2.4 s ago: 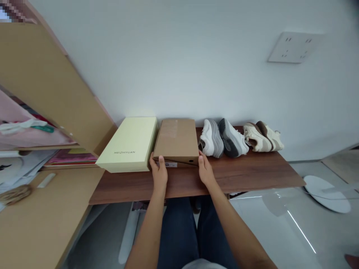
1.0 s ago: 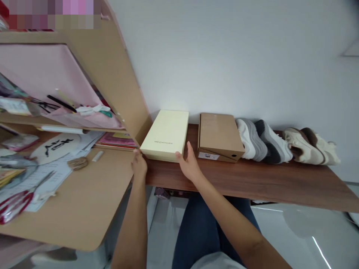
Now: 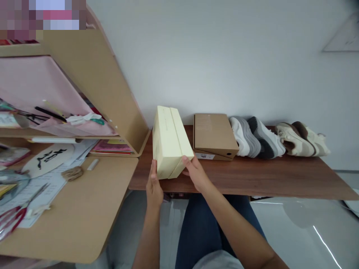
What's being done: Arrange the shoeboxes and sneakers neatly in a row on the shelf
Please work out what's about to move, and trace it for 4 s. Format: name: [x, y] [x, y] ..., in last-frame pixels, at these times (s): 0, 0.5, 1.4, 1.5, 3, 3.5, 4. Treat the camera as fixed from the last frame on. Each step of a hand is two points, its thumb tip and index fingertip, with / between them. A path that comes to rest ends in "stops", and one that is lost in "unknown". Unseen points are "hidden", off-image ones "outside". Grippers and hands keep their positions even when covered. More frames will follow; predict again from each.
pale yellow shoebox: [171, 142] [164, 140] stops
left hand: [154, 173]/[154, 161] [141, 161]/[137, 158] [148, 160]/[140, 156] [144, 162]/[137, 158] [141, 148]/[140, 142] unknown
right hand: [185, 156]/[190, 143] [182, 163]/[184, 153] [183, 165]/[184, 154] [184, 165]/[186, 154] [169, 150]/[182, 136] stops

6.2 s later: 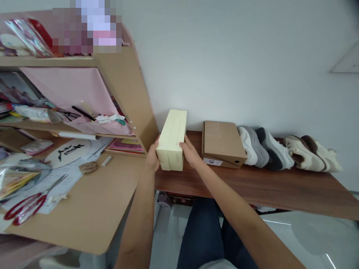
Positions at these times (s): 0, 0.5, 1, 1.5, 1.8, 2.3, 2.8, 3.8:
pale yellow shoebox: [172, 140] [180, 139] [180, 139] [169, 136] [168, 137] [170, 142] [173, 142] [178, 142]
left hand: [158, 141]/[165, 137] [165, 154]/[167, 153] [163, 152]/[164, 148] [149, 146]/[149, 142] [148, 145]/[148, 141] [153, 147]/[150, 143] [157, 147]/[154, 142] [182, 136]/[176, 127]

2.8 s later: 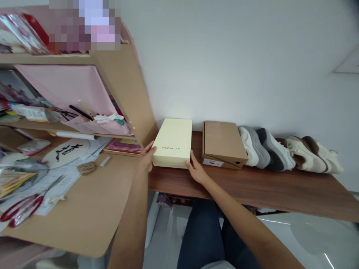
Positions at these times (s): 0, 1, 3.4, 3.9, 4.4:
brown cardboard shoebox: [224, 144] [224, 144] [213, 137] [216, 139] [219, 140]
left hand: [157, 147]/[154, 142] [182, 136]/[176, 127] [200, 129]/[197, 123] [204, 137]/[200, 131] [211, 138]/[210, 133]
right hand: [186, 163]/[191, 150] [223, 145]/[230, 127] [227, 145]/[223, 141] unknown

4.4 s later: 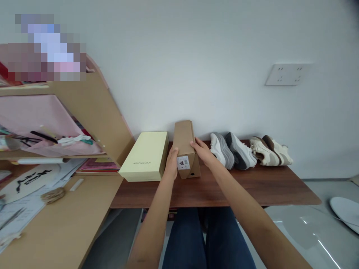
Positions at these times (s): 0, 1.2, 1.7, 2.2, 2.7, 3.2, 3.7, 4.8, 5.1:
brown cardboard shoebox: [186, 149] [199, 147] [194, 138] [188, 142] [187, 149] [186, 153] [185, 152] stops
left hand: [177, 148]/[179, 143] [184, 160]/[188, 160] [179, 151]/[178, 147] [175, 149]/[173, 143] [175, 154]/[174, 148] [174, 159]/[171, 152] [175, 159]/[172, 152] [223, 160]/[218, 150] [222, 163]/[216, 153]
right hand: [191, 142]/[190, 136] [213, 143]/[211, 137] [216, 141]/[212, 136] [206, 145]/[199, 147] [204, 152]/[199, 154] [201, 157]/[197, 156] unknown

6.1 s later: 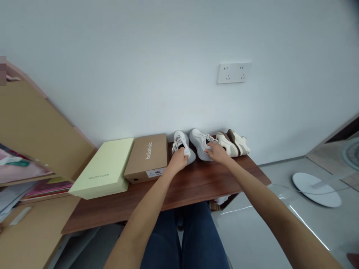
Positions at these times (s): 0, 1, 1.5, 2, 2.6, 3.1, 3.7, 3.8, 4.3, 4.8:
cream sneaker with brown sole: [227, 144] [227, 144] [227, 144] [227, 144] [227, 144] [225, 144] [221, 142] [220, 141] stops
cream sneaker with brown sole: [239, 143] [239, 143] [239, 143] [239, 143] [239, 143] [239, 142] [238, 140] [238, 140] [233, 136] [230, 141]
left hand: [187, 157]/[186, 153] [185, 163]/[185, 159] [186, 163]/[186, 159] [203, 154]/[200, 146] [224, 158]/[220, 151] [229, 157]/[224, 155] [228, 153]/[226, 151] [228, 152]/[226, 149] [227, 151]/[225, 147] unknown
right hand: [206, 151]/[206, 146] [199, 156]/[199, 154] [196, 159]/[197, 156] [217, 147]/[218, 143] [245, 149]/[246, 145] [243, 151]/[242, 149] [242, 150]/[242, 146] [242, 149]/[241, 145] [238, 148]/[236, 141] [235, 151]/[233, 146]

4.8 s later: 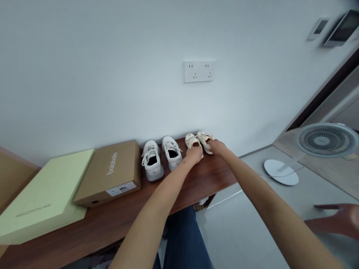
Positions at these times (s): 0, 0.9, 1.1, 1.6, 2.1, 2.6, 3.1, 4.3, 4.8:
white sneaker with gray sole: [152, 160] [152, 160] [152, 160] [152, 160] [152, 160] [149, 155] [161, 156] stops
white sneaker with gray sole: [172, 152] [172, 152] [172, 152] [172, 152] [172, 152] [176, 149] [180, 150] stops
right hand: [210, 152]/[208, 146] [209, 140]/[207, 135] [205, 147]/[202, 142] [178, 218]/[173, 214] [160, 210]/[156, 201] [179, 159]/[188, 153] [188, 157]/[190, 156] [223, 148]/[226, 147] [116, 188]/[128, 173]

